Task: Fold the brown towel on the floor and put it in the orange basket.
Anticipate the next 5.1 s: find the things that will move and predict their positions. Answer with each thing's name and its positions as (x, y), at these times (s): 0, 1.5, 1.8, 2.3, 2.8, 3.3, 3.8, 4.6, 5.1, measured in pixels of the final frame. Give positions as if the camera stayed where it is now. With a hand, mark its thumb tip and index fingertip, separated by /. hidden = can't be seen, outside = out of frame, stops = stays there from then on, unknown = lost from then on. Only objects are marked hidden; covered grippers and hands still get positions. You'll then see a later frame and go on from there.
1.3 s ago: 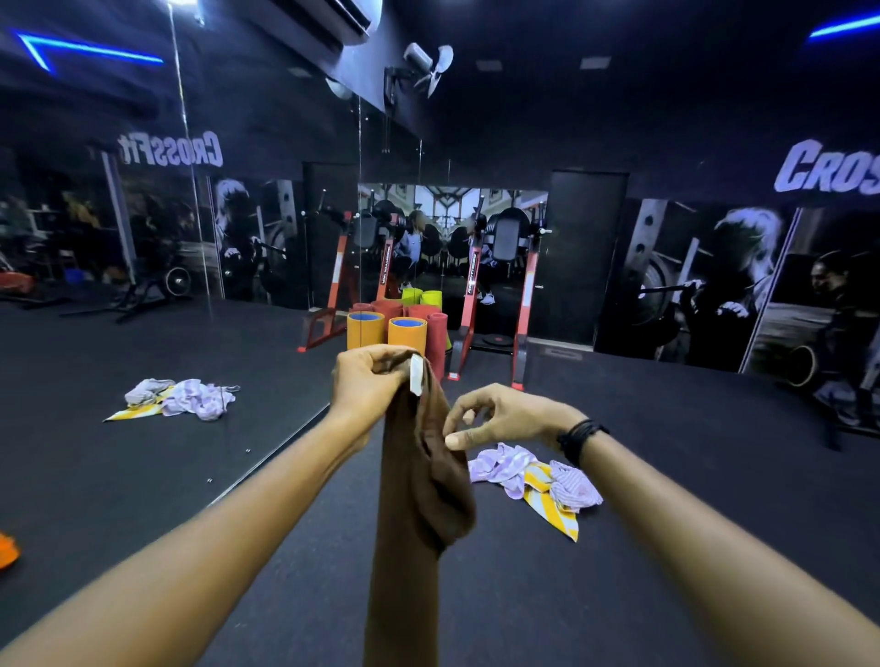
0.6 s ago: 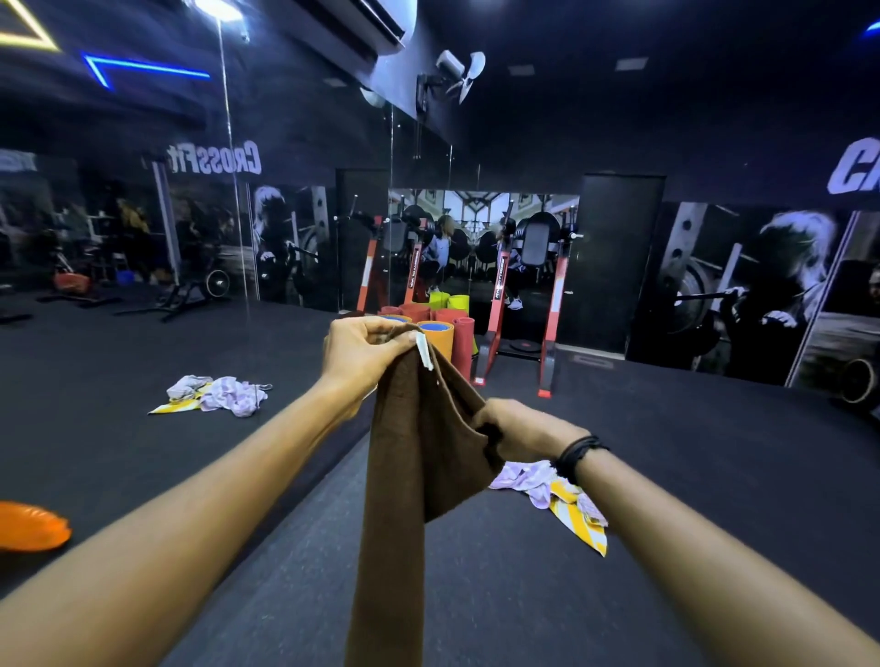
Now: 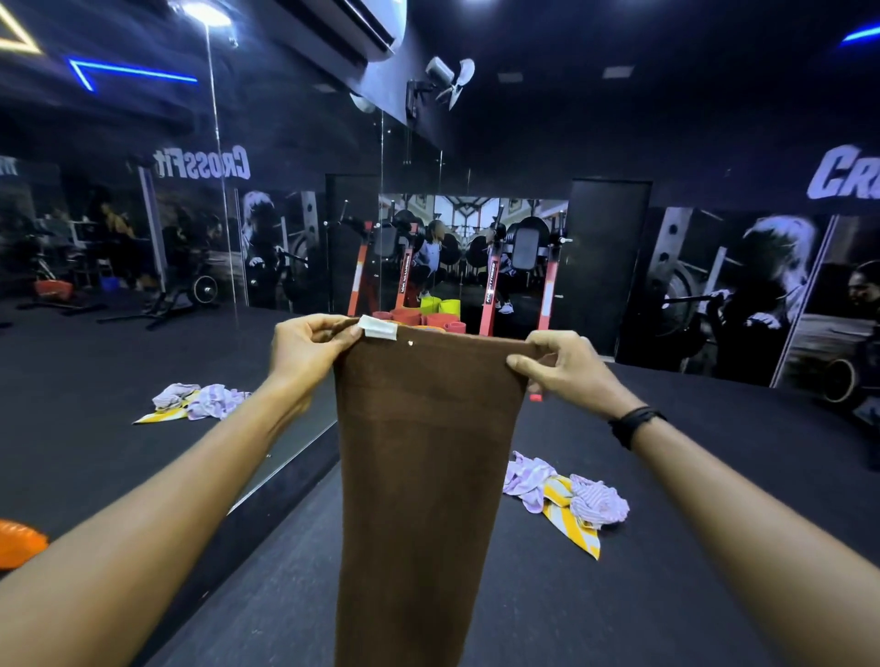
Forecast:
brown towel: (419, 495) (466, 513) (470, 511) (468, 516) (473, 518) (464, 517) (464, 484) (460, 506) (466, 472)
left hand: (361, 330)/(356, 319) (408, 419)/(407, 420) (417, 382)/(416, 377) (418, 390)/(418, 387) (426, 410)/(425, 403) (415, 389)/(420, 375) (414, 348)/(412, 348) (412, 375)/(402, 367) (423, 329)/(413, 323)
right hand: (511, 359)/(524, 367) (533, 436)/(530, 435) (542, 393)/(532, 390) (544, 388)/(536, 388) (538, 410)/(530, 408) (543, 394)/(534, 388) (548, 351)/(549, 360) (542, 386)/(546, 374) (556, 348)/(559, 342)

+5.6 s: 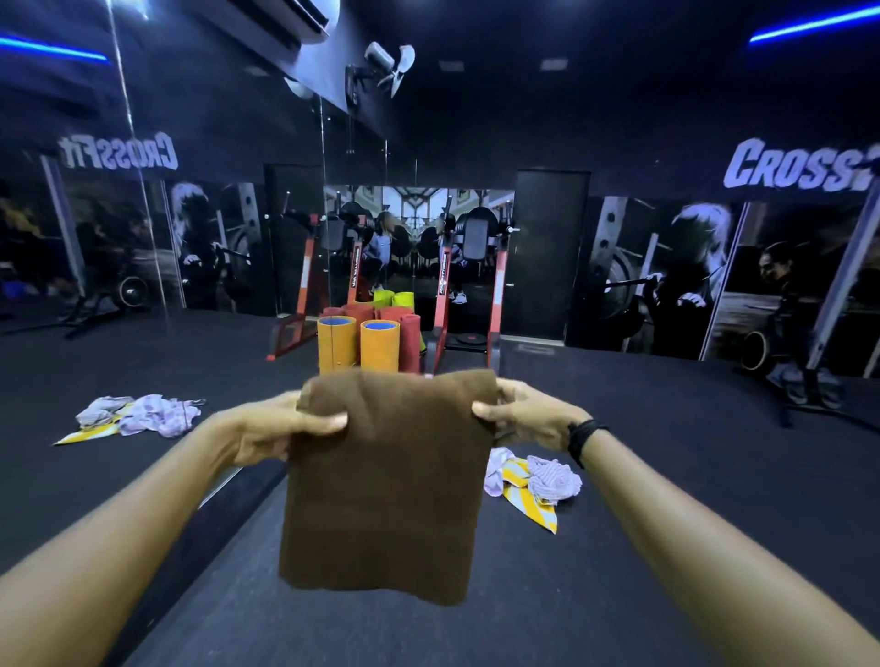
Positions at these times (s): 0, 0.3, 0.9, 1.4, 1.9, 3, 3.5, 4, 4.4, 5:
brown towel: (389, 484) (406, 488) (398, 486) (401, 489) (393, 451) (386, 466) (409, 453) (465, 525) (462, 615) outside
left hand: (348, 428)/(352, 412) (346, 427)/(349, 415) (355, 430)/(345, 381) (357, 441)/(351, 422) (365, 413)/(351, 408) (347, 429)/(339, 405) (325, 416)/(322, 409) (350, 481)/(325, 476) (330, 618)/(307, 606) outside
right hand: (473, 412)/(462, 403) (471, 421)/(470, 386) (479, 427)/(479, 381) (480, 429)/(479, 414) (467, 410)/(466, 416) (470, 424)/(460, 419) (474, 431)/(464, 409) (461, 462)/(467, 443) (459, 588)/(475, 565) outside

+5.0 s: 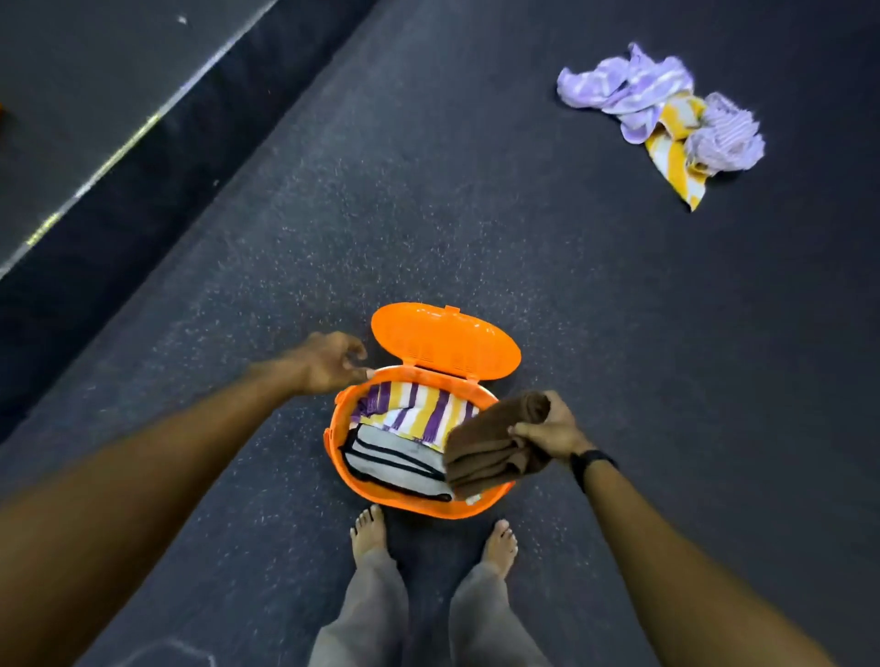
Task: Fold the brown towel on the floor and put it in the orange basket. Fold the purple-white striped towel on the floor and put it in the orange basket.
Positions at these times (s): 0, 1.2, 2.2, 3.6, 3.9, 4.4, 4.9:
brown towel: (495, 446) (423, 415) (428, 405) stops
left hand: (375, 376)/(364, 361) (408, 456)/(410, 397) outside unknown
right hand: (506, 433)/(523, 404) (428, 449)/(439, 399) outside unknown

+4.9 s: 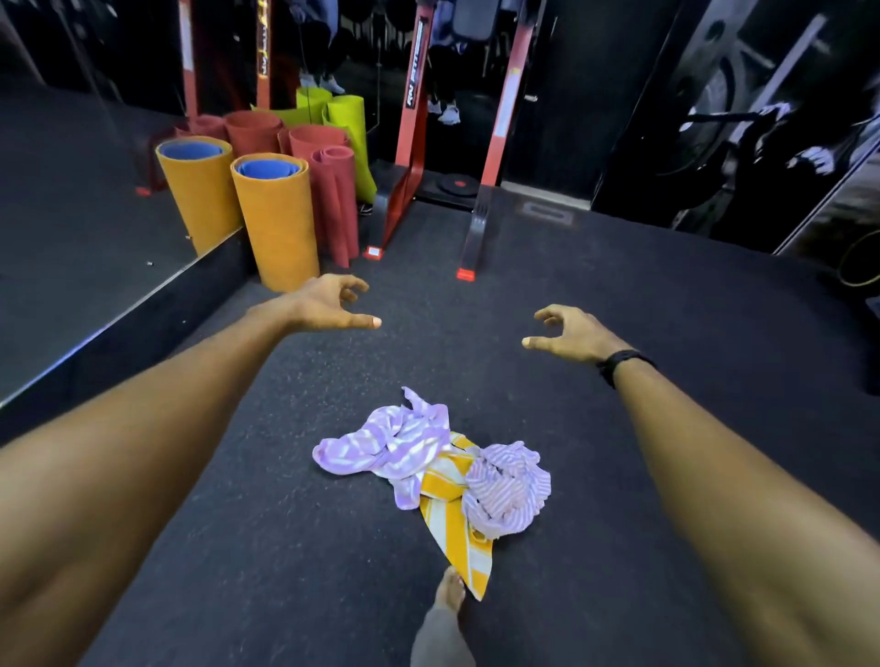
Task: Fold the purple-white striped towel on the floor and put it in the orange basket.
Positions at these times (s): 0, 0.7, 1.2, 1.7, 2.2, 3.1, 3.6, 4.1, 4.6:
purple towel with wide white stripes: (392, 444) (392, 444) (392, 444) (403, 418) (424, 301) (266, 215) outside hidden hidden
left hand: (382, 324)/(366, 290) (395, 377)/(383, 365) (396, 447)/(391, 440) (393, 402)/(385, 401) (355, 235)/(342, 224) outside unknown
right hand: (522, 343)/(535, 320) (448, 398)/(452, 393) (421, 458)/(432, 462) (428, 400)/(432, 401) (444, 211)/(440, 211) outside unknown

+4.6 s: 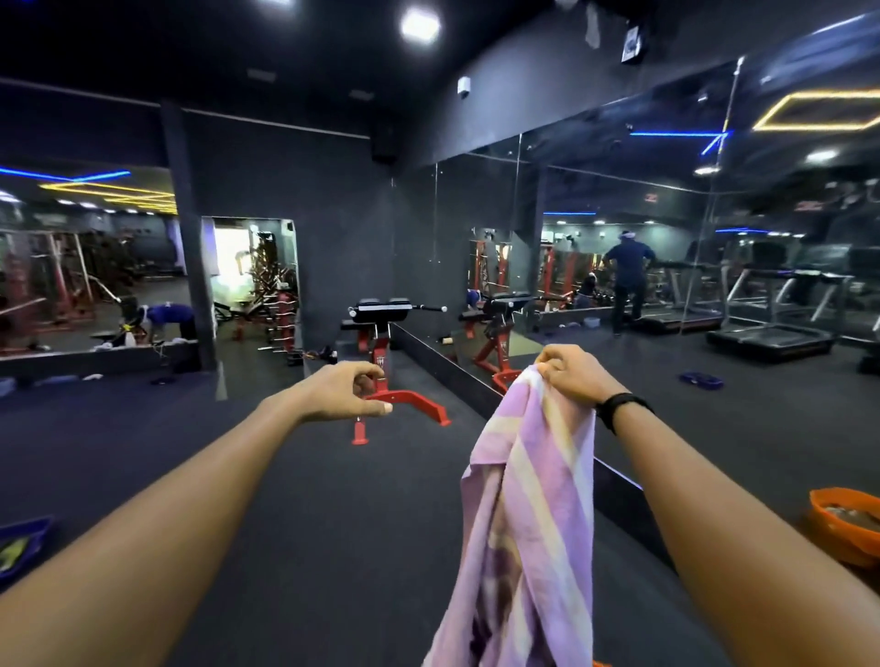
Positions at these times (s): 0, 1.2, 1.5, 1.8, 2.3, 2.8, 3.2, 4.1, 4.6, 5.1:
purple towel with wide white stripes: (525, 525) (532, 378) (576, 382) (609, 389) (620, 373) (594, 378) (578, 368) (581, 368) (575, 359) (569, 350)
left hand: (391, 412)/(383, 377) (487, 317)/(498, 309) (542, 317)/(555, 308) (594, 327)/(613, 323) (665, 358)/(663, 364) (667, 332)/(670, 333) (625, 342)/(646, 345) (639, 343)/(658, 341) (635, 338)/(651, 335) (626, 329)/(632, 327)
right hand: (543, 369)/(534, 375) (579, 304)/(573, 308) (633, 302)/(630, 307) (680, 305)/(680, 310) (737, 304)/(722, 304) (669, 360)/(653, 360) (651, 327)/(650, 328) (634, 348)/(635, 354) (631, 314)/(646, 313) (629, 289)/(641, 292)

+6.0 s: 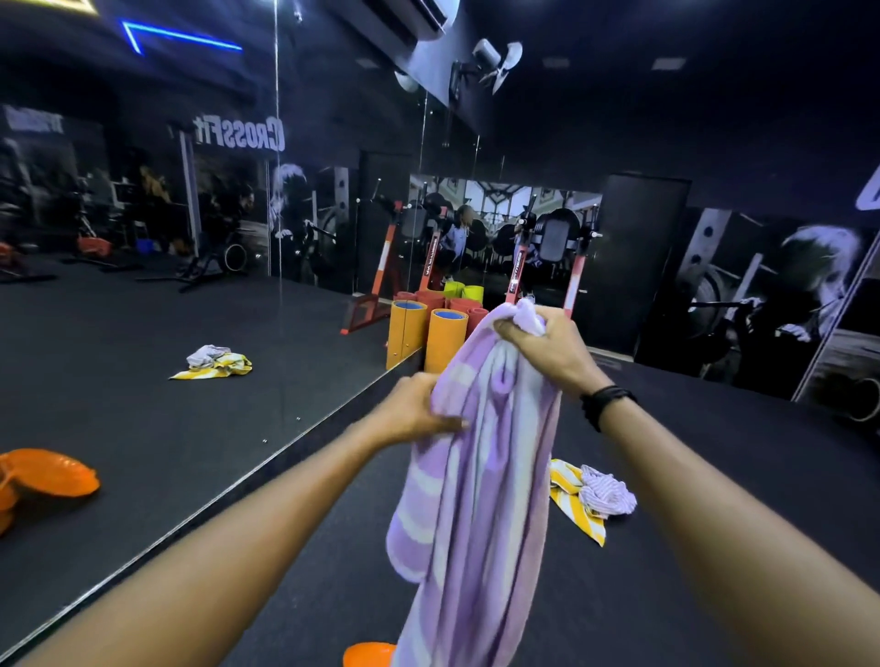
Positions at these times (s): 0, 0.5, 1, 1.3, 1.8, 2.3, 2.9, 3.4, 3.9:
purple towel with wide white stripes: (478, 488) (502, 476) (485, 489) (485, 485) (483, 473) (475, 489) (467, 493) (432, 433) (447, 455)
left hand: (468, 422)/(458, 407) (402, 477)/(386, 473) (462, 359)/(461, 360) (476, 353)/(477, 351) (491, 351)/(493, 345) (486, 342)/(494, 339) (482, 342)/(491, 355) (378, 260)/(388, 267) (347, 278)/(351, 284)
right hand: (497, 324)/(515, 341) (597, 305)/(598, 328) (553, 307)/(559, 329) (543, 316)/(549, 336) (544, 324)/(547, 331) (493, 356)/(491, 353) (490, 382)/(496, 365) (539, 422)/(586, 427) (583, 312)/(598, 323)

